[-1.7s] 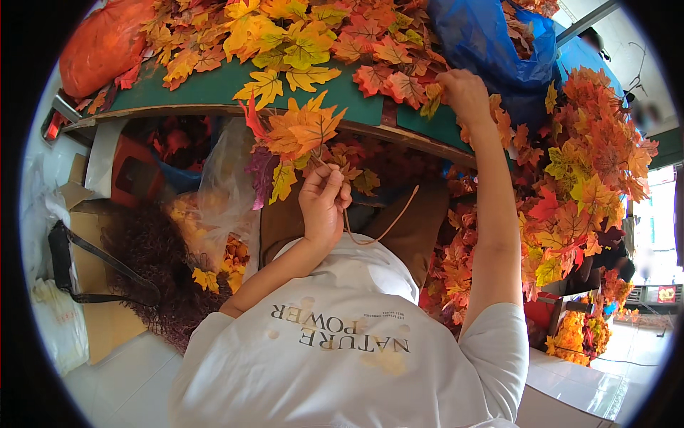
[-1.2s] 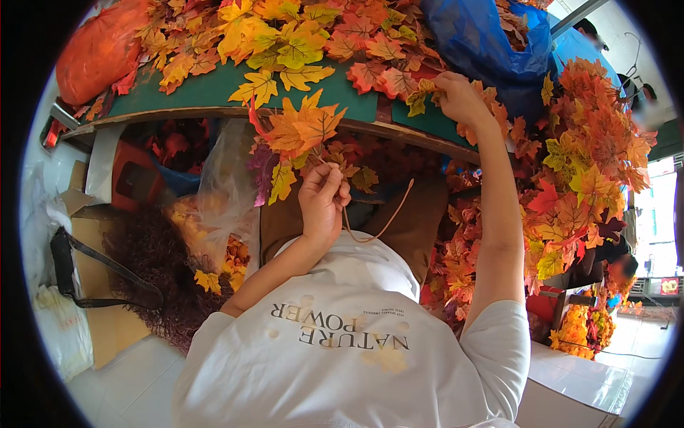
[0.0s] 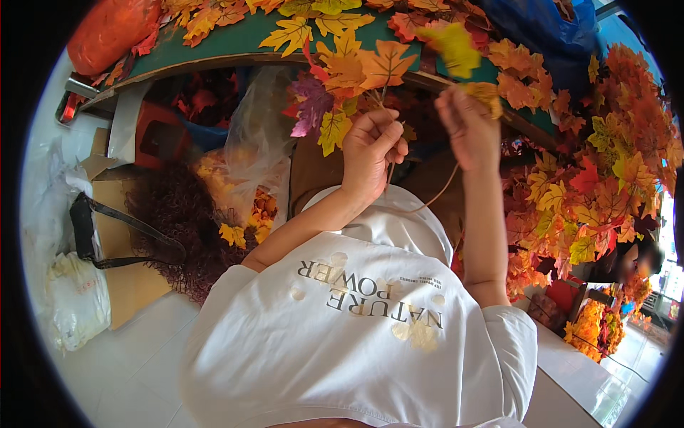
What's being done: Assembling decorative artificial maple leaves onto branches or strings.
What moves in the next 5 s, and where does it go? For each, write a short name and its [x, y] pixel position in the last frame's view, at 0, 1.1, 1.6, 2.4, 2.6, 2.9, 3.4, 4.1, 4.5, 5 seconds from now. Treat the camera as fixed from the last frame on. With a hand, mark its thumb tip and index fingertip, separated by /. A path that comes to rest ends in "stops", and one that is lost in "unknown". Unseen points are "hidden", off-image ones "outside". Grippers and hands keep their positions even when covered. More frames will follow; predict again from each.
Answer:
maple leaf garland on brown vine: [347, 91] [361, 96] [369, 97] [282, 85] [277, 70] [280, 118] [312, 132] [313, 123] [320, 126] [311, 134]
yellow-green leaf sprig: [460, 64] [444, 108] [446, 117] [331, 33] [306, 33] [274, 112] [292, 124] [292, 123] [290, 119] [284, 131]
red and orange leaf sprig: hidden hidden hidden hidden hidden hidden outside outside outside [458, 85]
left hand: [396, 123]/[395, 117] [406, 133]/[405, 121] [408, 134]/[407, 124] [328, 81]/[322, 78] [312, 85]/[310, 77] [362, 103]/[357, 91] [362, 99]/[369, 100] [369, 106]/[371, 104] [371, 111]/[374, 97] [390, 123]/[385, 101]
right hand: [462, 93]/[457, 87] [424, 132]/[418, 126] [423, 138]/[412, 139] [402, 186]/[394, 170] [421, 156]/[418, 144] [429, 153]/[428, 142] [396, 170]/[391, 160] [470, 10]/[473, 10] [472, 3]/[475, 10] [438, 93]/[431, 86]

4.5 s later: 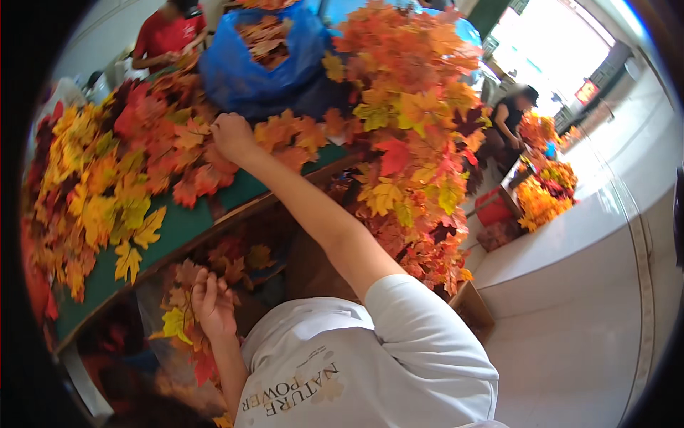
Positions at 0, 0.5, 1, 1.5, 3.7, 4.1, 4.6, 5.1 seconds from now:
maple leaf garland on brown vine: [192, 316] [189, 328] [192, 317] [194, 319] [194, 314] [200, 295] [201, 296] [206, 287]
yellow-green leaf sprig: [173, 324] [175, 338] [191, 330] [192, 326] [193, 312] [198, 283] [200, 282] hidden
red and orange leaf sprig: [196, 133] [237, 215] [228, 250] [227, 254] [202, 266] [225, 246] [228, 248] [230, 248]
left hand: [210, 279]/[205, 268] [223, 282]/[211, 267] [240, 277]/[226, 260] [243, 277]/[229, 259] [227, 276]/[229, 270] [220, 276]/[223, 276] stops
right hand: [214, 126]/[221, 128] [231, 235]/[225, 231] [247, 257]/[243, 253] [246, 262]/[242, 259] [256, 284]/[234, 273] [313, 140]/[305, 136] [324, 131]/[323, 116] [317, 136]/[312, 128]

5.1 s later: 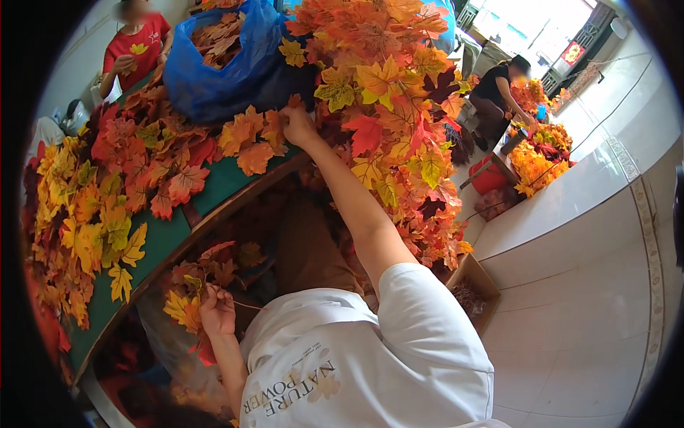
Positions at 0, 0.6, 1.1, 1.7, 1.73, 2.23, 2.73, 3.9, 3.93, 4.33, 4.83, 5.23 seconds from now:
maple leaf garland on brown vine: [198, 294] [197, 291] [191, 303] [193, 317] [194, 317] [194, 316] [195, 316] [191, 317] [190, 315] [190, 316] [180, 313] [177, 334]
red and orange leaf sprig: [216, 253] [217, 248] [175, 250] hidden hidden hidden hidden hidden hidden hidden hidden hidden
orange leaf sprig: [286, 114] [266, 82] [216, 251] [199, 261] [200, 261] [207, 263] [222, 257] [204, 265] [203, 263] [195, 265] [169, 274] [155, 314]
coral and orange leaf sprig: hidden hidden hidden hidden hidden hidden hidden hidden hidden [168, 173] [176, 165] [186, 137]
left hand: [209, 286]/[209, 283] [209, 284]/[210, 280] [223, 276]/[223, 267] [232, 281]/[230, 273] [232, 281]/[231, 272] [229, 281]/[227, 271] [234, 281]/[228, 265] [216, 282]/[207, 281] [212, 281]/[203, 281] [206, 280]/[213, 273] [200, 292]/[203, 270] [205, 293]/[200, 285]
right hand: [287, 125]/[281, 118] [271, 90]/[275, 85] [231, 257]/[228, 246] [236, 261]/[232, 255] [237, 261]/[232, 255] [238, 269]/[234, 259] [240, 261]/[235, 256] [237, 291]/[233, 290] [238, 296]/[234, 296] [224, 271]/[227, 269] [177, 148]/[183, 150] [194, 133]/[192, 129]

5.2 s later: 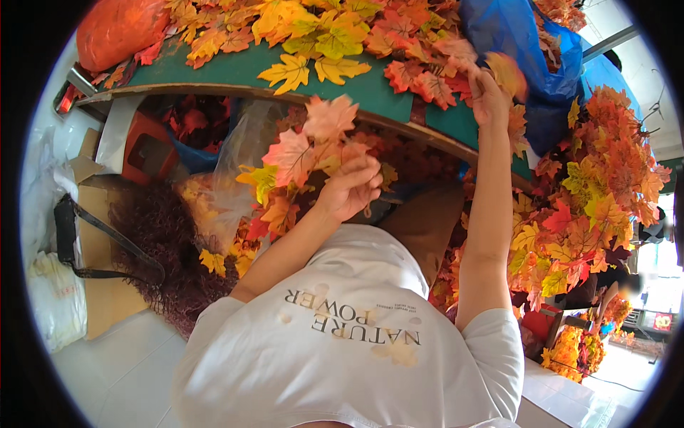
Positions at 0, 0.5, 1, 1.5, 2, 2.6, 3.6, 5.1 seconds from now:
maple leaf garland on brown vine: [297, 166] [310, 174] [311, 175] [316, 174] [322, 163] [325, 165] [604, 243] [540, 209]
yellow-green leaf sprig: hidden [275, 183] [279, 186] [292, 184] [299, 185] hidden hidden hidden
orange leaf sprig: [315, 134] [332, 140] [334, 143] [346, 143] [352, 140] hidden hidden hidden
coral and orange leaf sprig: [481, 66] [410, 152] [408, 154] [418, 170] [412, 169] [376, 135] hidden hidden
left hand: [367, 172]/[373, 162] [381, 174]/[382, 158] [384, 177]/[383, 159] [386, 181]/[390, 163] [388, 179]/[389, 167] [365, 165]/[371, 148] [428, 224]/[441, 181] [460, 234]/[468, 229]
right hand: [481, 69]/[482, 64] [406, 167]/[402, 165] [401, 171]/[393, 170] [395, 178]/[403, 169] [388, 180]/[395, 167] [390, 201]/[397, 191] unknown

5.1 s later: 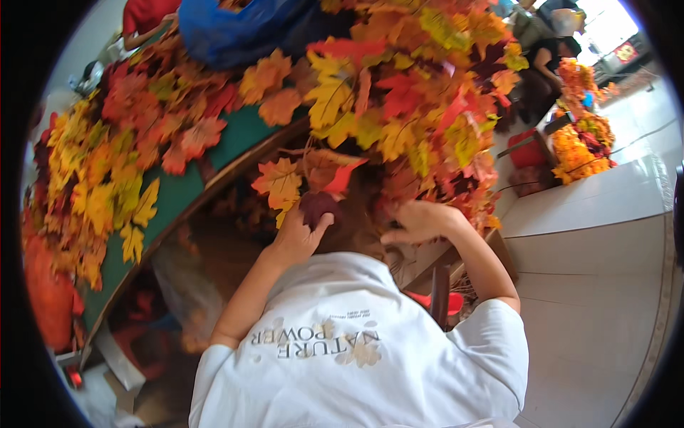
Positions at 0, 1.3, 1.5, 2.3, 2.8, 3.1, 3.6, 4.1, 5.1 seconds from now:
maple leaf garland on brown vine: [358, 123] [537, 196] [547, 169] [448, 93] stops
bundle of bare brown vines: hidden [392, 257] [392, 257] [392, 257] [392, 257] [398, 261] [410, 263] [427, 258] [468, 244]
left hand: [328, 216]/[333, 202] [320, 207]/[325, 203] [282, 221]/[285, 218] [270, 231]/[272, 227] [382, 205]/[389, 204] [384, 207]/[385, 208] [373, 214]/[377, 212] [375, 209]/[376, 208] [341, 233]/[351, 229]
right hand: [385, 235]/[390, 221] [565, 172]/[561, 172] [504, 142]/[502, 142] [467, 221]/[468, 223] [394, 240]/[395, 240] [372, 262]/[378, 259] [384, 256]/[392, 258] [386, 253]/[397, 258] [482, 253]/[483, 256]

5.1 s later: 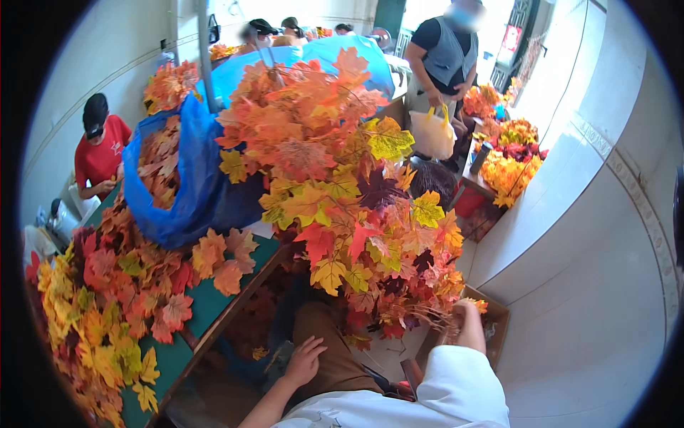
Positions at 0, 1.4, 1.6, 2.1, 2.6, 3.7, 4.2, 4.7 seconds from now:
bundle of bare brown vines: [436, 316] outside outside outside outside outside outside outside
left hand: [316, 357]/[322, 351] [228, 380]/[214, 359] [206, 389]/[211, 382] outside outside [258, 426]/[278, 426] [268, 424]/[277, 423] outside/[252, 417]
right hand: [456, 313]/[459, 315] [210, 366]/[210, 364] [216, 340]/[218, 351] [245, 337]/[239, 333] [565, 170]/[553, 162] [282, 420]/[261, 403] [222, 393]/[215, 386] [240, 413]/[226, 410]

